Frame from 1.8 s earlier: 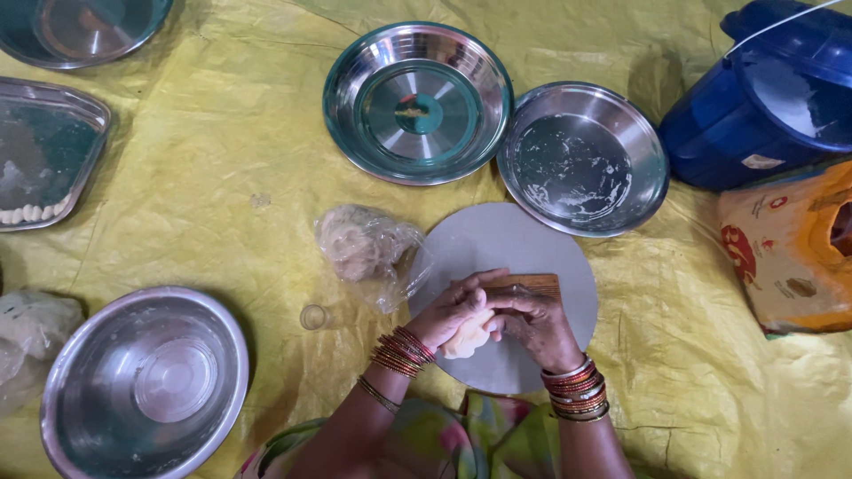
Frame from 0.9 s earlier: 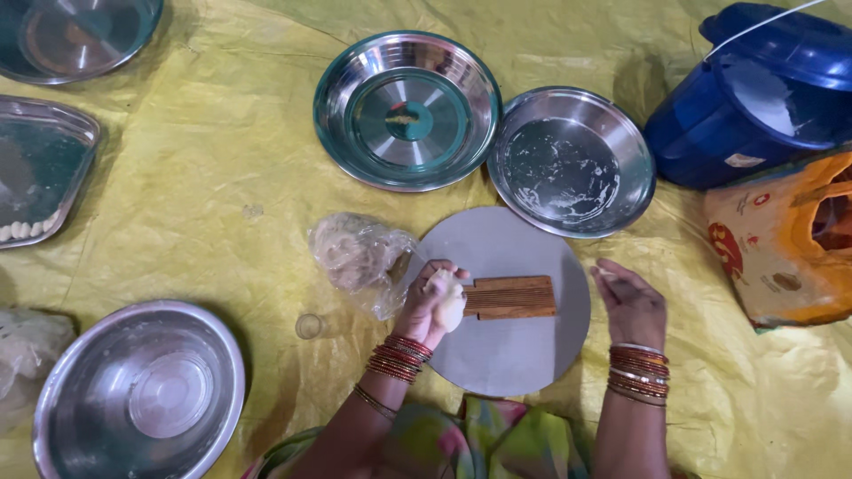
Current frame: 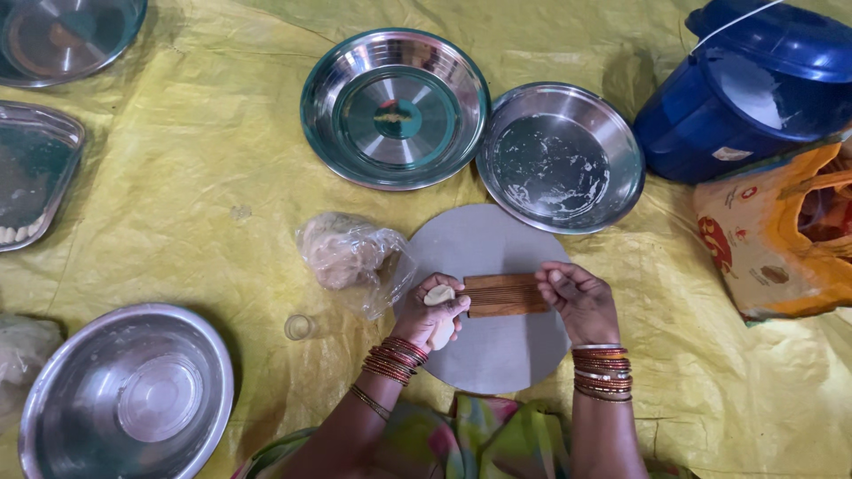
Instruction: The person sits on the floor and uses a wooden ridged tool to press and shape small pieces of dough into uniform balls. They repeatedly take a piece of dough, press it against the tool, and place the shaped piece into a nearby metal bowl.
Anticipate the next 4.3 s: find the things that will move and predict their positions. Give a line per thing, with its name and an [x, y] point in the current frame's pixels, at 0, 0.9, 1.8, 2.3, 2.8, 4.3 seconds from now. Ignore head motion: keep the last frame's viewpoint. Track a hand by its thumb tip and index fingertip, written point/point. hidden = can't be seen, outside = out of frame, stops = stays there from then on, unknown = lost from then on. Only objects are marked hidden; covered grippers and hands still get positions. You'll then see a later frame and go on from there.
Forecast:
ridged wooden paddle: [498, 295] [490, 295] [489, 293] [480, 298] [465, 301] [476, 297]
large lump of dough: [441, 313] [441, 311] hidden hidden [428, 296] [434, 291]
small dough piece: hidden [550, 277] [553, 269] [489, 295] [507, 288] [497, 289]
left hand: [463, 302]/[459, 292] [458, 322]/[447, 282] [454, 321]/[439, 283] [451, 326]/[440, 290] [463, 308]/[447, 266] [457, 293]/[445, 289]
right hand: [557, 273]/[548, 266] [548, 275]/[541, 262] [569, 268]/[556, 262] [489, 295]/[493, 286] [509, 287]/[507, 279] [504, 292]/[504, 283]

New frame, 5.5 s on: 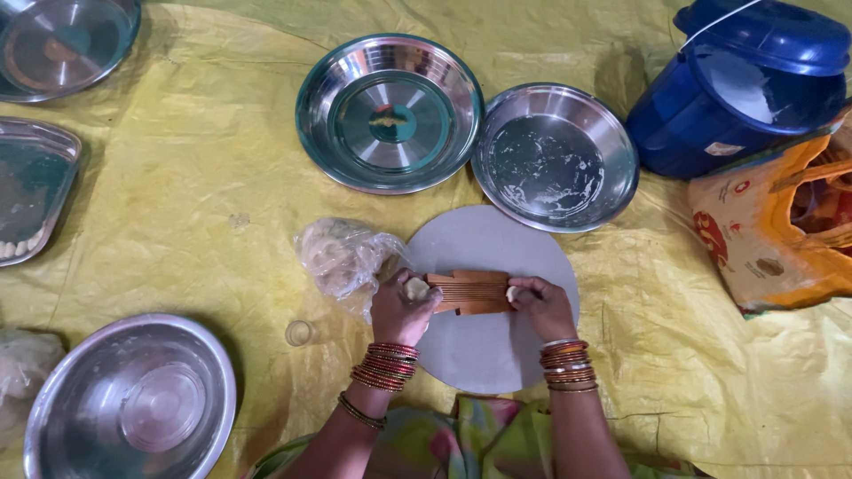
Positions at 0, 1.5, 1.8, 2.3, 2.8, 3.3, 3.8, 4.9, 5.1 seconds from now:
small dough piece: [513, 293] [486, 295] [473, 296] [481, 292] [489, 290] [495, 290] [492, 291] [525, 278] [528, 276]
right hand: [516, 290]/[512, 285] [492, 295]/[488, 287] [476, 297]/[476, 288] [483, 293]/[486, 288] [491, 292]/[493, 288] [501, 289]/[508, 290] [515, 285]/[507, 281] [534, 278]/[524, 271] [538, 273]/[527, 267]

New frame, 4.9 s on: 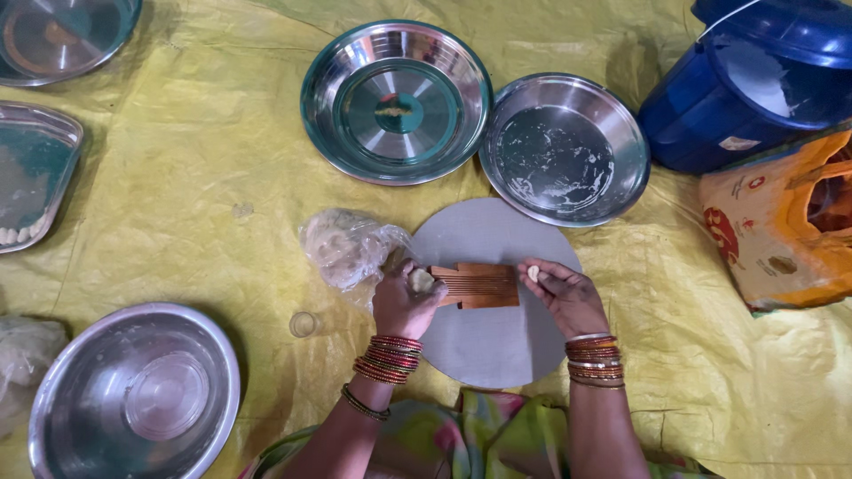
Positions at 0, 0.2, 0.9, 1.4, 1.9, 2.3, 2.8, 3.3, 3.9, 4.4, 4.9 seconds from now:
ridged wooden paddle: [471, 285] [472, 284] [473, 285] [467, 284] [471, 285] [472, 286] [476, 287] [478, 288] [478, 293] [484, 299] [485, 302]
large lump of dough: [421, 281] [421, 280] [428, 282] [426, 283] [427, 284] [427, 284] [428, 285] [422, 282] [417, 288] [436, 291] [447, 295]
small dough piece: [534, 273] [538, 271] [504, 284] [485, 286] [495, 285] [501, 286] [510, 286] [513, 289] [533, 294] hidden hidden
left hand: [440, 282]/[426, 279] [442, 280]/[427, 276] [447, 283]/[434, 281] [446, 284]/[431, 281] [445, 283]/[433, 281] [446, 284]/[433, 280] [448, 284]/[434, 281] [443, 283]/[428, 276] [439, 295]/[421, 282] [462, 294]/[446, 293] [465, 298]/[455, 296]
right hand: [543, 273]/[533, 266] [548, 268]/[536, 262] [506, 285]/[501, 274] [485, 287]/[490, 280] [495, 286]/[501, 281] [506, 287]/[509, 280] [515, 287]/[522, 289] [524, 279]/[531, 275] [536, 286]/[528, 284] [567, 245]/[567, 241] [559, 198]/[566, 198]

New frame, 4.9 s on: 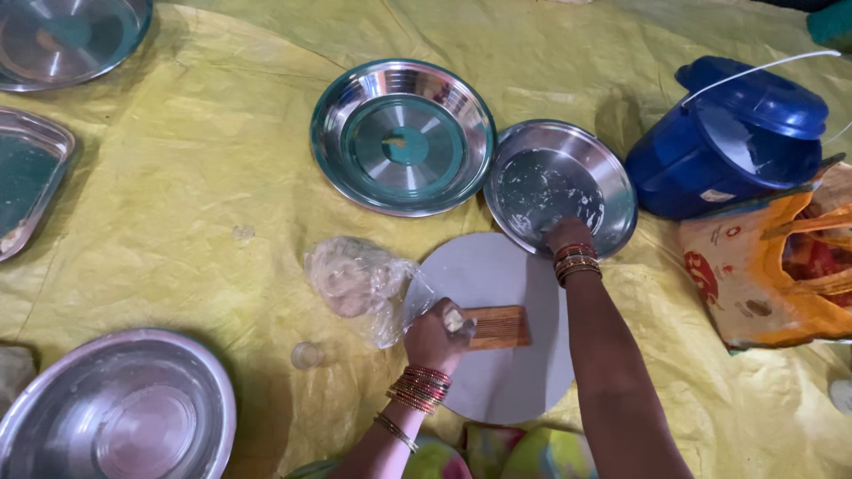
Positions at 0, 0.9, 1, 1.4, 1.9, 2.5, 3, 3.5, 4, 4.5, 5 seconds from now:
ridged wooden paddle: [490, 327] [496, 311] stops
large lump of dough: [453, 321] [477, 357] [475, 362] [480, 348] [475, 350] [457, 330] [456, 330] [460, 331] [468, 349] [457, 336] [456, 340]
small dough piece: hidden hidden hidden hidden [531, 300] [532, 301] [537, 302] [529, 300] [539, 297] [549, 293] [556, 289]
left hand: [471, 323]/[460, 321] [497, 333]/[505, 305] [498, 336]/[503, 304] [496, 321]/[483, 287] [484, 321]/[477, 285] [491, 325]/[474, 316] [487, 325]/[473, 322] [491, 321]/[483, 322] [486, 312]/[484, 334] [463, 308]/[460, 291] [458, 302]/[456, 310]
right hand: [548, 228]/[554, 229] [496, 360]/[489, 337] [498, 356]/[489, 337] [501, 325]/[494, 315] [539, 297]/[537, 291] [535, 299]/[526, 295] [549, 289]/[533, 302] [534, 295]/[525, 296] [501, 324]/[490, 307] [554, 295]/[561, 284] [571, 288]/[562, 285]

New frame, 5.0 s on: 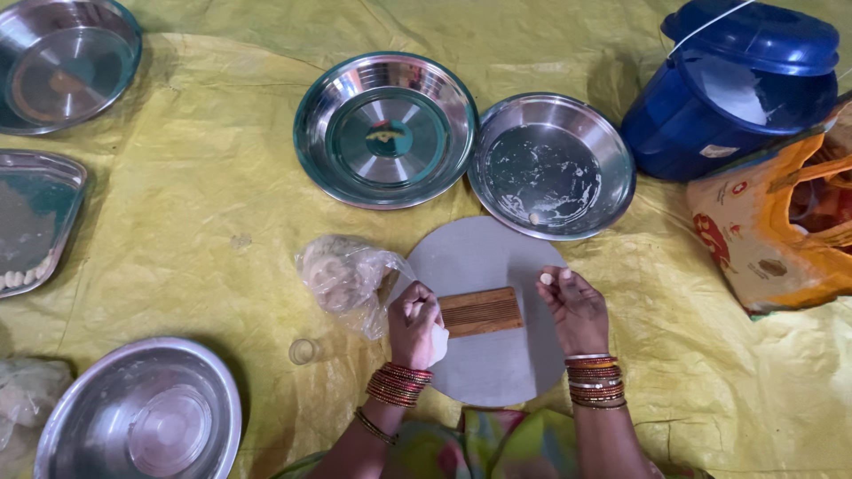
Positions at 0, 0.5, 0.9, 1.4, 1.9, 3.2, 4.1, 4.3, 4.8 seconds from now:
large lump of dough: [435, 338] [436, 339] [430, 339] [422, 339] [420, 329] stops
small dough piece: [546, 278] [552, 288] [549, 287] [545, 285] [544, 284] [492, 303] [502, 300] [505, 300] [504, 291]
left hand: [437, 299]/[435, 307] [436, 339]/[429, 297] [440, 338]/[434, 304] [442, 335]/[434, 308] [442, 301]/[433, 298] stops
right hand: [562, 276]/[553, 274] [560, 274]/[546, 280] [548, 283]/[539, 270] [545, 292]/[541, 277] [548, 284]/[544, 277] [492, 302]/[494, 299] [511, 301]/[510, 296] [515, 304]/[512, 300] [510, 294]/[511, 290]

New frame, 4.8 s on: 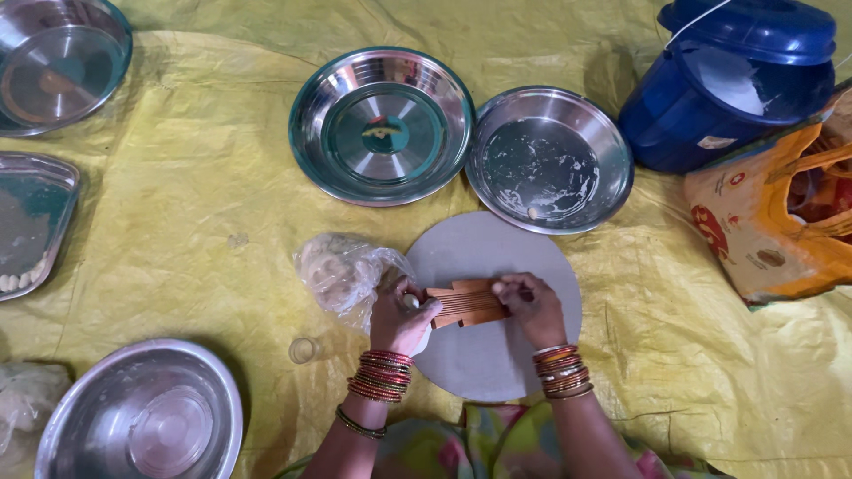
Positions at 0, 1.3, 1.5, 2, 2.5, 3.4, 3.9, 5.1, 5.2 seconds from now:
large lump of dough: [417, 325] [438, 350] [440, 353] [443, 350] [442, 343] [426, 320] [422, 318] [405, 317] [405, 316]
small dough piece: [498, 287] [554, 273] [554, 273] [554, 273] [554, 273] hidden hidden hidden hidden
left hand: [437, 301]/[421, 304] [431, 283]/[448, 279] [442, 287]/[474, 307] [454, 304]/[466, 288] [459, 307]/[458, 289] [434, 314]/[438, 289] [437, 330]/[425, 292] [431, 297]/[425, 297] [430, 296]/[425, 296]
right hand: [504, 290]/[505, 285] [452, 340]/[441, 311] [455, 338]/[444, 320] [471, 334]/[456, 321] [461, 319]/[458, 307] [531, 275]/[529, 268] [533, 275]/[527, 273] [532, 279]/[531, 266] [529, 279]/[526, 271]

